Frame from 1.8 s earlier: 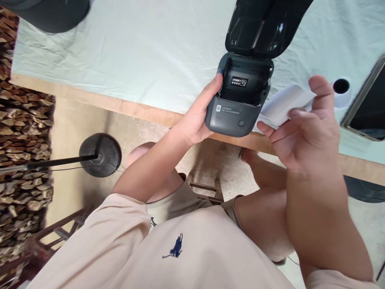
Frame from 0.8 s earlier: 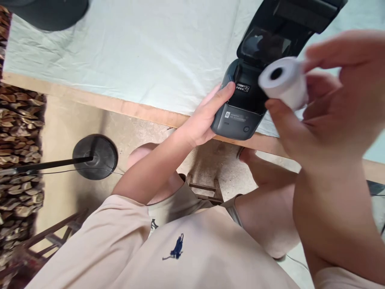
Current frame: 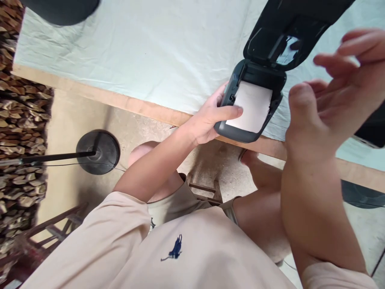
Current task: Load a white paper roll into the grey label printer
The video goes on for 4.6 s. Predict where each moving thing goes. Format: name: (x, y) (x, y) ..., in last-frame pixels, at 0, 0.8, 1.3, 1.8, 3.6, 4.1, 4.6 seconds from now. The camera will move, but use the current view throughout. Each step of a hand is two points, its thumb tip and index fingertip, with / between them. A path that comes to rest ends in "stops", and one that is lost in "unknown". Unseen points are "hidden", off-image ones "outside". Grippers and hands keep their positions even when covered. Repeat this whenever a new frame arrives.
white paper roll with small core: (253, 102) (242, 118) (239, 119) (259, 103) (294, 99) stops
white paper roll with wide black core: (345, 101) (345, 101) (345, 101) (345, 101) (345, 101) (341, 93) (312, 79)
left hand: (246, 109)/(253, 88) (236, 89)/(261, 91) (224, 76)/(249, 82) (246, 81)/(263, 92) (234, 75)/(257, 90) (240, 79)/(260, 91) (239, 83)/(265, 87)
right hand: (299, 91)/(323, 51) (265, 102)/(278, 67) (256, 118)/(290, 56) (338, 79)/(345, 36) (283, 111)/(313, 75) (325, 100)/(355, 80) (315, 90)/(332, 50)

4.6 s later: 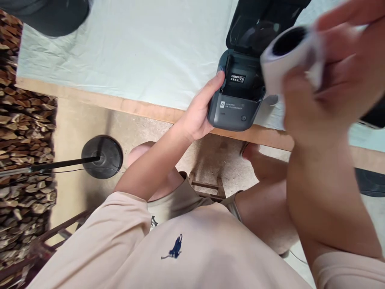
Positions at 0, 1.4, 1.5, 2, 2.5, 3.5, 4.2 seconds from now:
grey label printer: (238, 88) (238, 92) (239, 92) (240, 92) (245, 92) (247, 91) (244, 89)
white paper roll with wide black core: (291, 60) (225, 123) (226, 121) (228, 118) (247, 85) hidden (338, 64)
left hand: (222, 72)/(249, 74) (206, 92)/(226, 82) (206, 91)/(225, 82) (217, 71)/(244, 80) (228, 76)/(252, 80) (229, 70)/(254, 82) (225, 68)/(253, 79)
right hand: (295, 71)/(307, 28) (241, 110)/(263, 54) (241, 109)/(262, 55) (244, 112)/(265, 47) (329, 42)/(312, 23) unknown

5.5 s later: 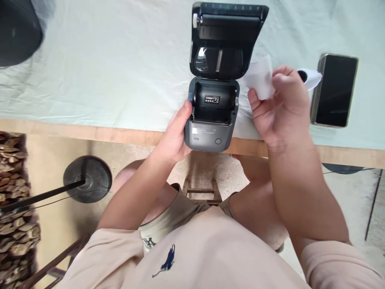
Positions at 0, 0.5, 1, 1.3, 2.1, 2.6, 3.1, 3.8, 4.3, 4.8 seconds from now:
grey label printer: hidden (213, 112) (212, 113) (214, 112) (214, 114) (214, 114) (215, 112) (216, 119) stops
white paper roll with small core: hidden (261, 87) (260, 85) (257, 83) (262, 83) (266, 89) (278, 78) (217, 116) (217, 125) (218, 142)

